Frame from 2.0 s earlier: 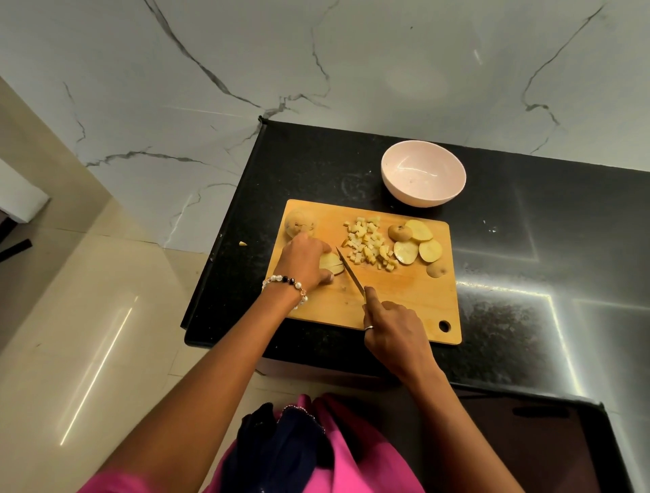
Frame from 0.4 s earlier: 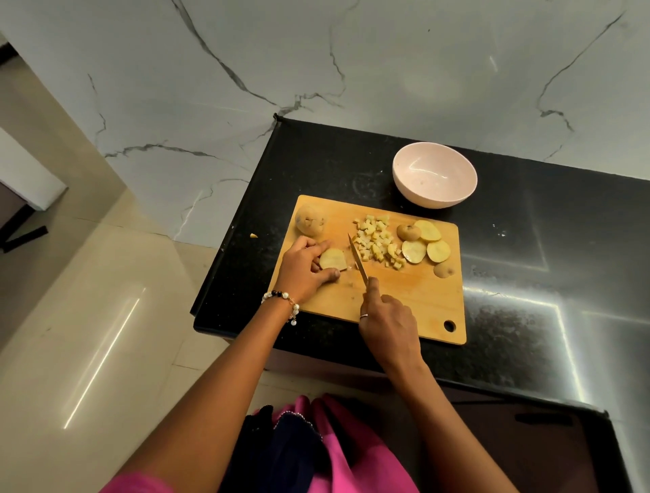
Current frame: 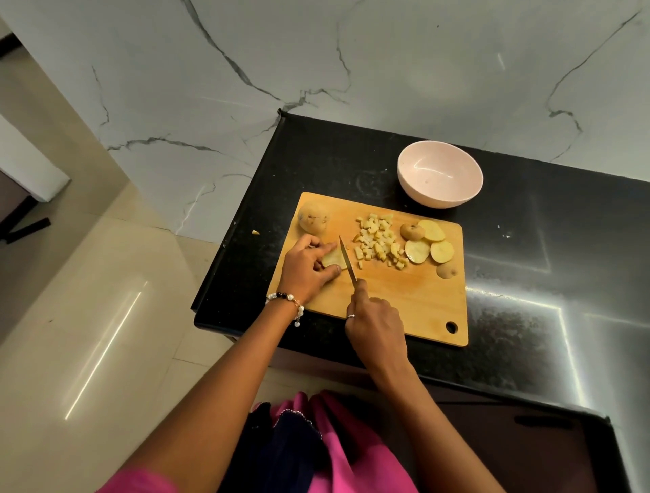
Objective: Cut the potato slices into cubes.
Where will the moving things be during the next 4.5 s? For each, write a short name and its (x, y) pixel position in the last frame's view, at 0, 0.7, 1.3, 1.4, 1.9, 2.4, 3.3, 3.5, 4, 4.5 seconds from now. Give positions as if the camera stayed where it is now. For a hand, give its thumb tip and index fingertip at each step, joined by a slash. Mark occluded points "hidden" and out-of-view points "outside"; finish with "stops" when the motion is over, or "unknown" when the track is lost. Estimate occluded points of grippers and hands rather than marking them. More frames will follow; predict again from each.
right hand: (358, 295)/(364, 265) (360, 298)/(364, 265) (369, 294)/(375, 264) (363, 288)/(371, 260) (355, 303)/(358, 271) (363, 306)/(365, 271) (358, 306)/(362, 280) (356, 297)/(360, 266) (352, 285)/(359, 261) (352, 309)/(352, 279)

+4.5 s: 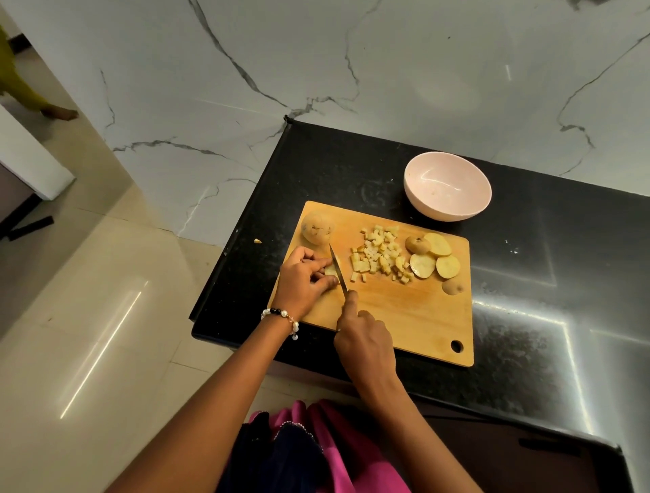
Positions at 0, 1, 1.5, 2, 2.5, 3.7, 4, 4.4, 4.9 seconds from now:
yellow-handled knife: (344, 289) (350, 287) (340, 291) (345, 302) (350, 302) (391, 272) (404, 274) (428, 276) (463, 273)
left hand: (335, 278)/(328, 256) (336, 277)/(323, 254) (331, 274)/(321, 258) (332, 277)/(322, 264) (308, 260)/(313, 251) (318, 265)/(322, 251) (375, 271)/(395, 252) (355, 258)/(361, 237) (429, 242)/(419, 233)
right hand: (355, 324)/(356, 292) (354, 306)/(359, 277) (345, 347)/(351, 310) (358, 360)/(359, 316) (353, 336)/(358, 309) (399, 300)/(400, 274) (415, 291)/(406, 265) (441, 301)/(436, 276) (464, 287)/(470, 275)

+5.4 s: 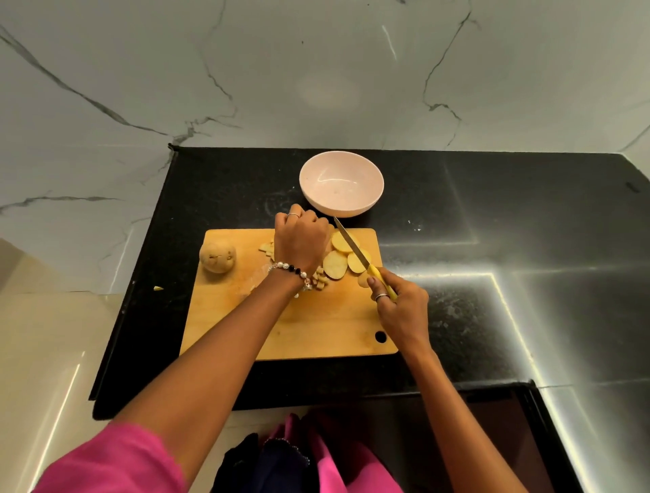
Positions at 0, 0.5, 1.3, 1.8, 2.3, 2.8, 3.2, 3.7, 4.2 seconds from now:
yellow-handled knife: (370, 266) (344, 292) (319, 345) (314, 335) (318, 353) (320, 352) (315, 348) (318, 347) (323, 356)
left hand: (326, 225)/(318, 232) (297, 307)/(298, 309) (300, 327)/(297, 304) (303, 322)/(298, 306) (301, 322)/(295, 303) (299, 326)/(291, 286) (298, 324)/(281, 280) (300, 322)/(312, 309) (301, 321)/(300, 275)
right hand: (371, 276)/(371, 266) (347, 302)/(351, 294) (322, 370)/(330, 348) (320, 396)/(326, 352) (322, 403)/(329, 368) (320, 380)/(328, 361) (312, 379)/(322, 357) (320, 402)/(326, 364) (322, 382)/(330, 360)

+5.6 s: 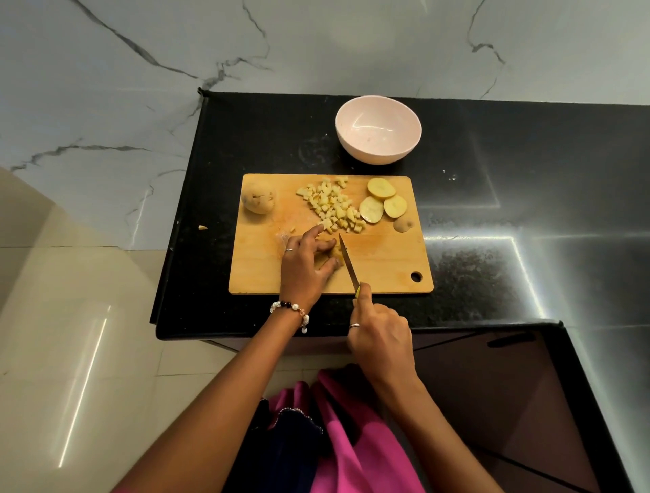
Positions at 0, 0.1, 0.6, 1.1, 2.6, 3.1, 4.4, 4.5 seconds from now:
yellow-handled knife: (354, 281) (355, 282) (358, 282) (345, 265) (347, 296) (344, 279) (374, 279) (371, 279)
left hand: (340, 257)/(319, 222) (339, 257)/(320, 222) (338, 257)/(319, 216) (337, 255)/(320, 220) (334, 256)/(313, 216) (330, 254)/(307, 215) (348, 250)/(330, 237) (341, 253)/(335, 238)
right hand: (358, 306)/(362, 294) (357, 308)/(362, 296) (357, 304)/(363, 288) (350, 300)/(358, 265) (356, 354)/(358, 319) (342, 324)/(351, 293) (372, 305)/(379, 293) (369, 302)/(376, 290)

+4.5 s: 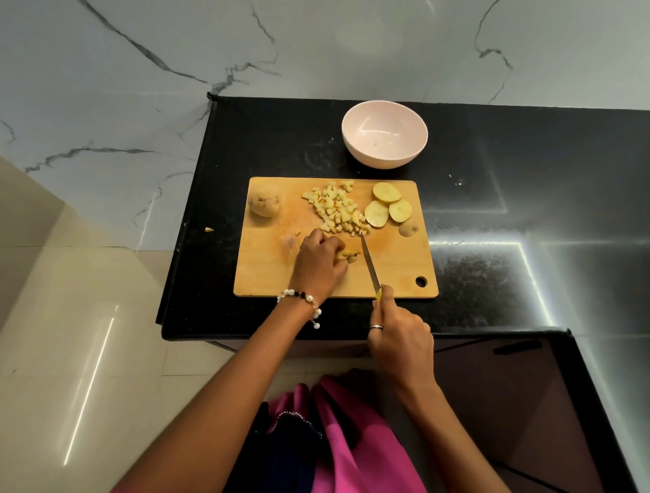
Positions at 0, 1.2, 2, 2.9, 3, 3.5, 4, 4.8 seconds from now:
yellow-handled knife: (376, 284) (364, 281) (363, 279) (358, 271) (353, 273) (349, 270) (355, 278) (343, 270)
right hand: (373, 307)/(380, 295) (365, 310)/(370, 291) (365, 307)/(371, 288) (357, 303)/(363, 281) (353, 303)/(359, 283) (354, 323)/(359, 284) (365, 324)/(368, 292) (351, 331)/(356, 287)

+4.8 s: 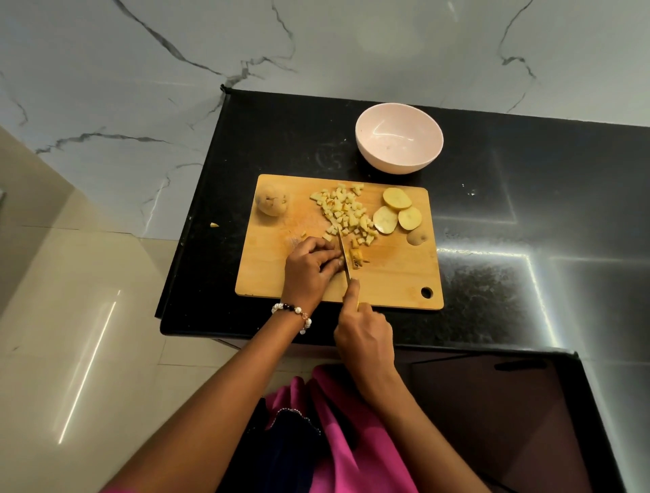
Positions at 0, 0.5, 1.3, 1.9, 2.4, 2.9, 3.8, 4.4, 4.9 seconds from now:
yellow-handled knife: (347, 275) (356, 278) (345, 280) (375, 292) (379, 257) (373, 230) (377, 220) (409, 219) (449, 239)
brown skin-covered potato end piece: (346, 258) (343, 261) (346, 258) (349, 258) (347, 242) (352, 234) hidden hidden hidden
left hand: (340, 264)/(337, 253) (335, 260)/(334, 247) (337, 261)/(332, 252) (312, 245)/(326, 239) (298, 240)/(308, 233) (299, 240)/(307, 235) (301, 228)/(302, 233) (313, 220)/(319, 214) (400, 221)/(390, 200)
right hand: (352, 338)/(360, 294) (357, 313)/(364, 290) (349, 340)/(357, 298) (396, 308)/(383, 284) (406, 272)/(390, 251) (395, 243)/(381, 227) (407, 235)/(388, 214) (437, 236)/(423, 216) (455, 250)/(463, 235)

